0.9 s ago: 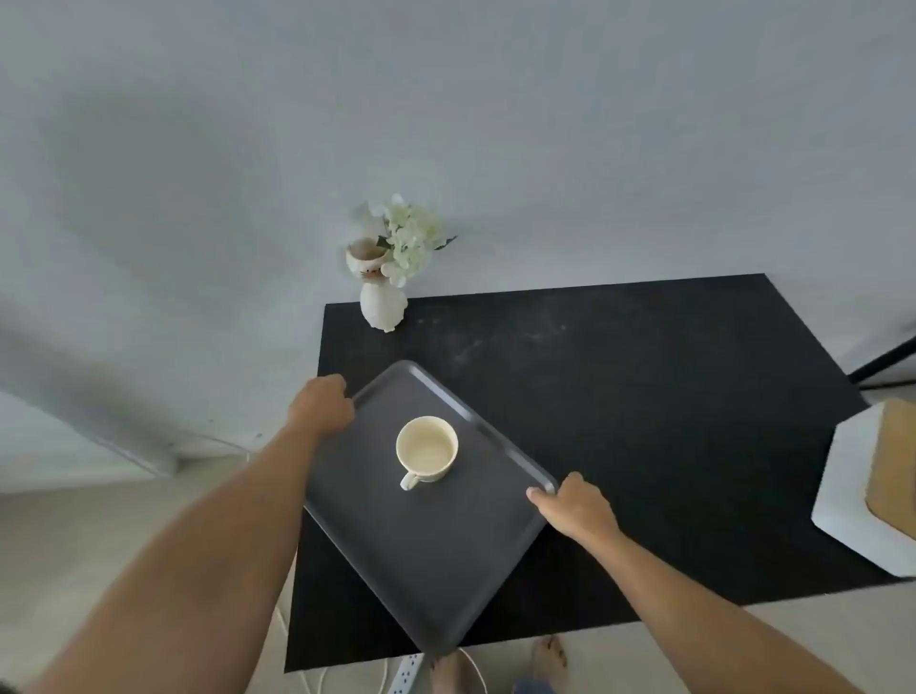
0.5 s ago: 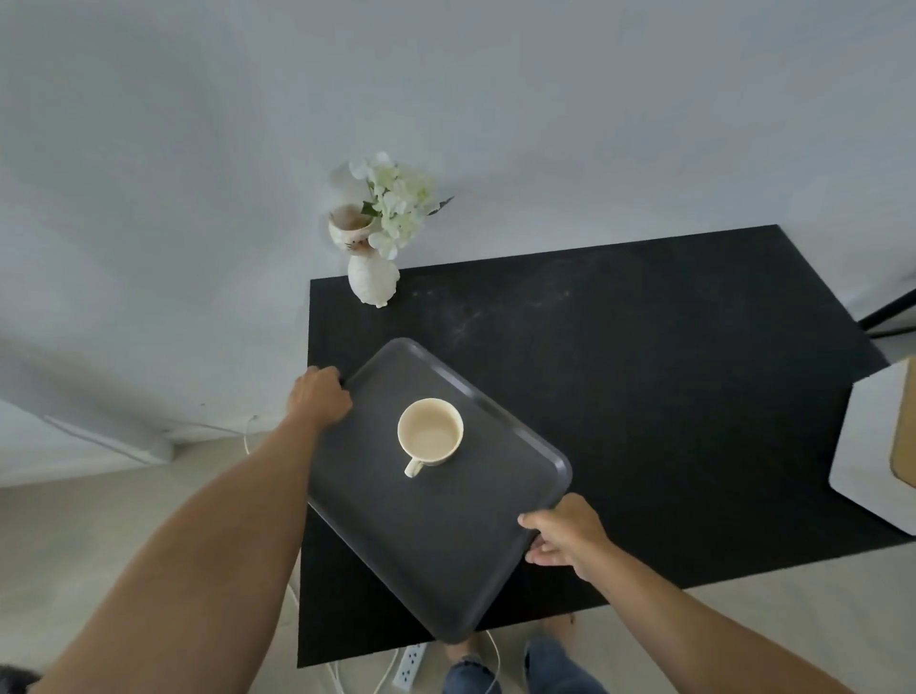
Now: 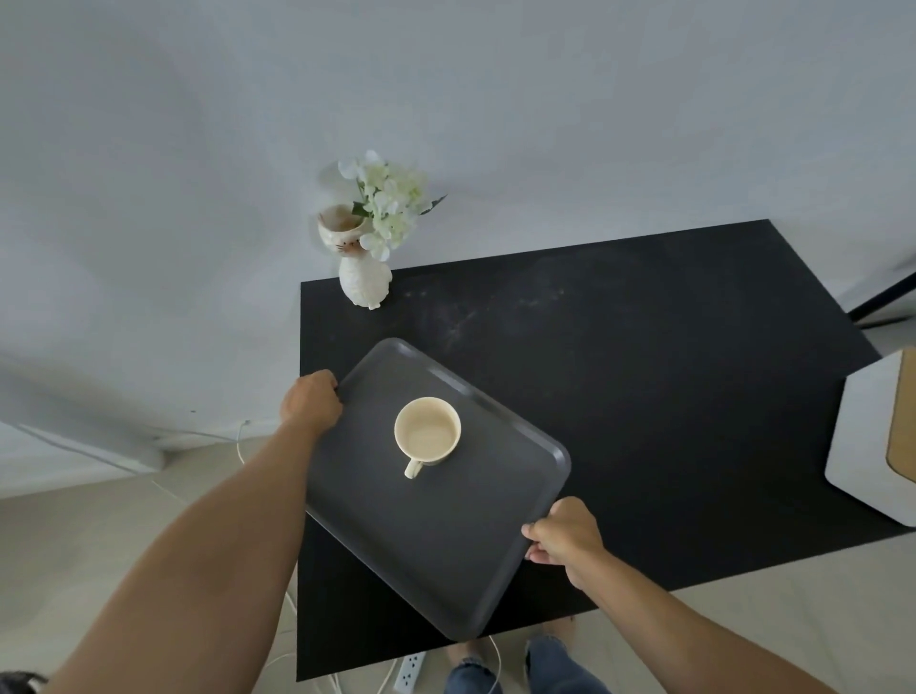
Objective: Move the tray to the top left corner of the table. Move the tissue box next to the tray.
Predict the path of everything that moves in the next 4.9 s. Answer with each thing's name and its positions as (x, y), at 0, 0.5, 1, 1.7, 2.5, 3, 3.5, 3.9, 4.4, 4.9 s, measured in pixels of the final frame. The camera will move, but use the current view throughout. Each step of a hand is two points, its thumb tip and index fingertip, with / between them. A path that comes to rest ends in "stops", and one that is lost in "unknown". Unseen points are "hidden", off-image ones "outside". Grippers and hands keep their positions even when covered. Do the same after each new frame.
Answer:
dark gray tray: (432, 484) (465, 454) (509, 403) (512, 336) (503, 325) (503, 324) (512, 315) (505, 321) stops
cream cup: (426, 432) (465, 407) (496, 366) (498, 304) (490, 293) (488, 291) stops
left hand: (327, 400)/(333, 394) (354, 410)/(351, 408) (401, 395)/(394, 398) (416, 338)/(411, 338) (407, 325)/(404, 326) (412, 321)/(404, 325) (443, 332)/(422, 336) (493, 345)/(464, 348) (664, 392)/(608, 395) (906, 461)/(800, 443)
right hand: (527, 531)/(533, 526) (585, 477)/(588, 459) (618, 389)/(615, 381) (605, 313)/(609, 301) (595, 302)/(600, 289) (593, 302)/(602, 297) (614, 301)/(626, 295) (675, 317)/(687, 309) (828, 350)/(836, 326) outside

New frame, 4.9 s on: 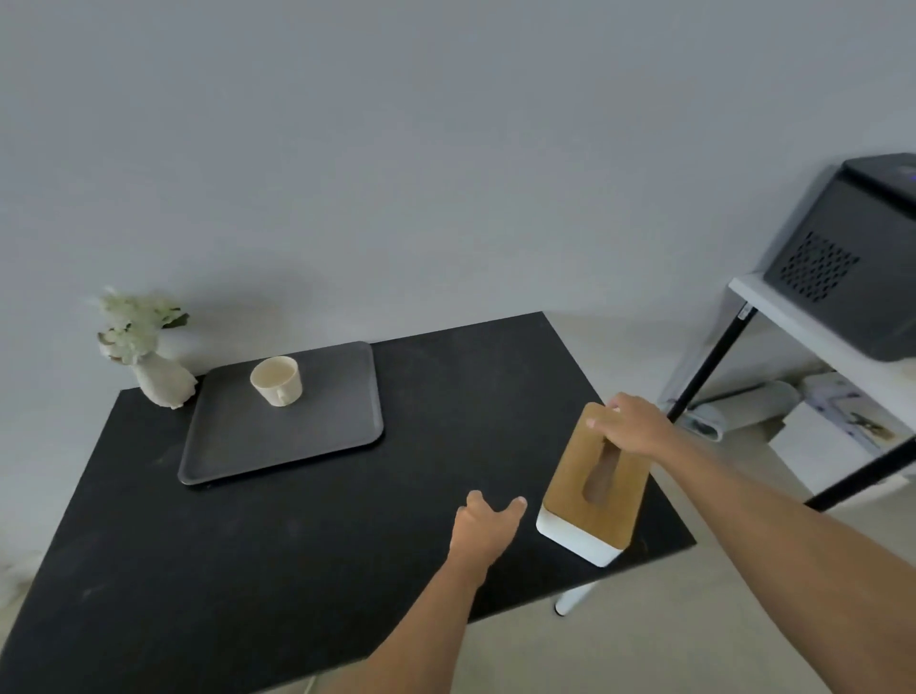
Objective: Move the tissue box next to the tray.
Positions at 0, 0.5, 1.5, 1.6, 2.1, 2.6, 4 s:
white tissue box with wooden lid: (594, 484) (602, 479) (489, 431) (474, 413) (433, 361) (424, 332) (416, 324)
left hand: (520, 495)/(473, 491) (587, 500)/(540, 506) (447, 440)/(444, 429) (432, 424)/(431, 410) (390, 372)/(399, 358) (381, 344)/(395, 329) (372, 335)/(385, 323)
right hand: (589, 417)/(606, 414) (609, 429)/(624, 418) (537, 402)/(540, 398) (521, 389)/(525, 385) (480, 347)/(482, 342) (467, 322)/(468, 317) (456, 313)/(459, 308)

